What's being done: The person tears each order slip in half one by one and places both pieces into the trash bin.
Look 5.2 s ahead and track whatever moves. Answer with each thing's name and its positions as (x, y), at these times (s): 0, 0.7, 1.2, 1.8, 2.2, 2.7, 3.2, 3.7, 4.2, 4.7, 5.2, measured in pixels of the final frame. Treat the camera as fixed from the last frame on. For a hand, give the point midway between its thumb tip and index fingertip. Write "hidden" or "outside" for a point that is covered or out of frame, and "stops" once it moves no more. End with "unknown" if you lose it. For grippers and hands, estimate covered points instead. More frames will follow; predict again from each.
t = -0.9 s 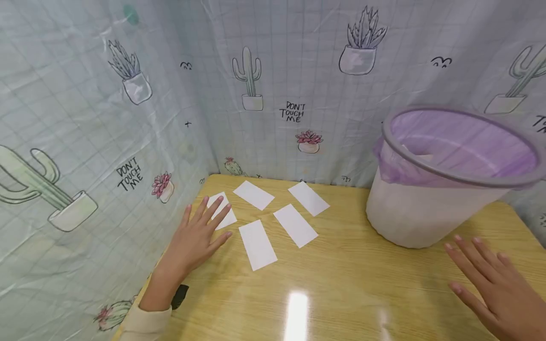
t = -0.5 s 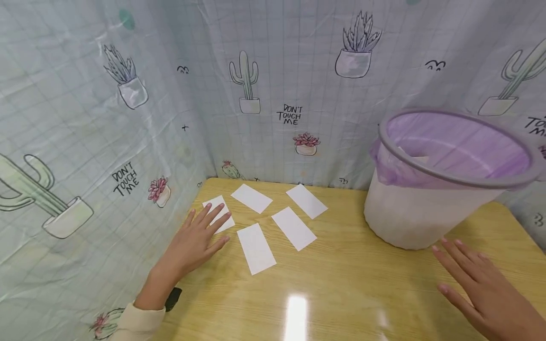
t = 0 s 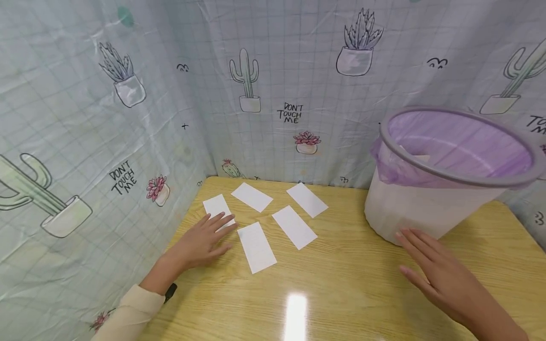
white paper order slip: (257, 247) (257, 247) (261, 248) (261, 247) (262, 246) (263, 241) (269, 234) (283, 225) (301, 218) (313, 219) (326, 233)
left hand: (232, 236) (246, 242) (247, 243) (249, 246) (249, 247) (251, 242) (264, 225) (281, 212) (296, 204) (307, 202) (310, 221)
right hand: (396, 253) (338, 246) (281, 259) (267, 260) (269, 258) (270, 246) (275, 227) (288, 213) (304, 204) (318, 202) (339, 223)

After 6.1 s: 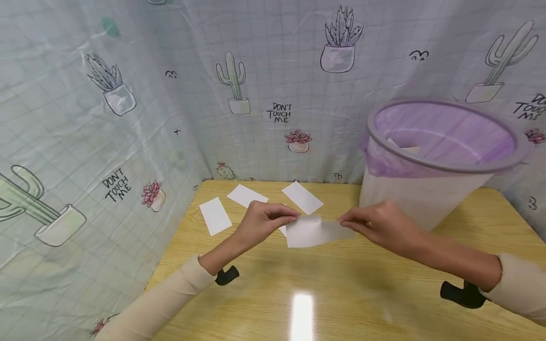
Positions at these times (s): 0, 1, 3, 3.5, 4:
white paper order slip: (316, 232) (286, 200) (348, 130) (374, 114) (385, 103)
left hand: (296, 219) (277, 189) (353, 111) (375, 94) (387, 84)
right hand: (340, 226) (373, 189) (434, 122) (451, 82) (468, 72)

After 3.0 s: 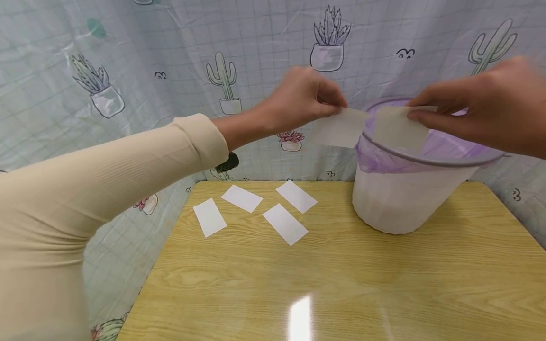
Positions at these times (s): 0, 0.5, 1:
white paper order slip: (340, 128) (364, 111) (374, 100)
left hand: (343, 108) (365, 91) (376, 82)
right hand: (422, 118) (437, 78) (453, 68)

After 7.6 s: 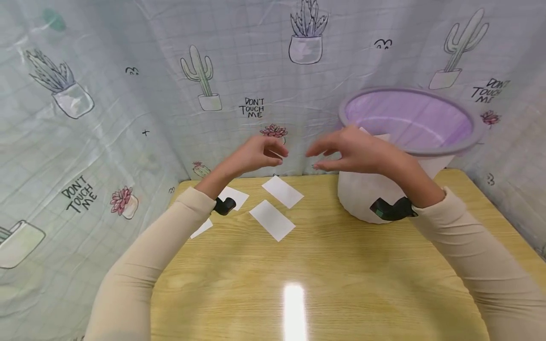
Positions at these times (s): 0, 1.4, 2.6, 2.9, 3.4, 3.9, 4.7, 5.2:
left hand: (282, 159) (268, 196) (263, 207) (260, 209) (258, 214) (262, 218) (261, 221) (262, 227)
right hand: (310, 164) (295, 206) (282, 218) (280, 219) (276, 225) (272, 228) (274, 233) (274, 233)

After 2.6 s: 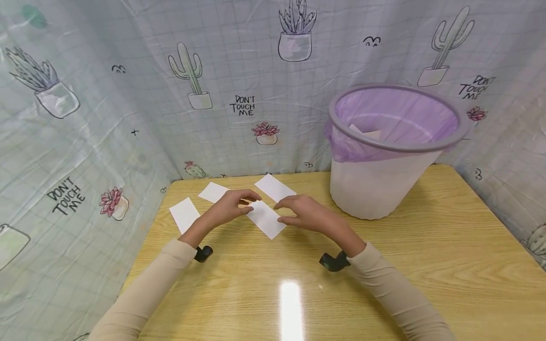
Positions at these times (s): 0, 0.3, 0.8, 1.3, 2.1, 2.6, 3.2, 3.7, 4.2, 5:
left hand: (255, 205) (253, 207) (251, 212) (255, 216) (254, 219) (255, 225) (256, 226) (258, 229) (261, 224) (270, 205)
right hand: (275, 216) (272, 216) (269, 222) (265, 226) (267, 230) (267, 231) (268, 231) (267, 229) (270, 220) (275, 208)

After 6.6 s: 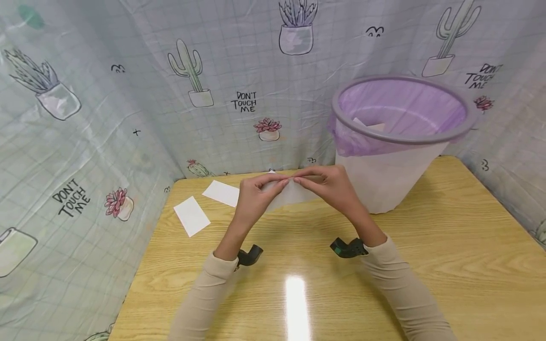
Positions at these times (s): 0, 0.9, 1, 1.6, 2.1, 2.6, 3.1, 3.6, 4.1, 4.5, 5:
white paper order slip: (291, 193) (304, 186) (307, 188) (322, 179) (325, 174) (344, 166) (352, 154) (359, 145) (376, 135) (359, 118) (328, 125)
left hand: (287, 180) (298, 175) (301, 177) (318, 158) (318, 152) (315, 154) (318, 143) (321, 133) (340, 126) (344, 120) (325, 110)
right hand: (294, 180) (308, 175) (311, 177) (333, 158) (341, 151) (368, 150) (389, 140) (398, 129) (420, 114) (435, 105) (466, 83)

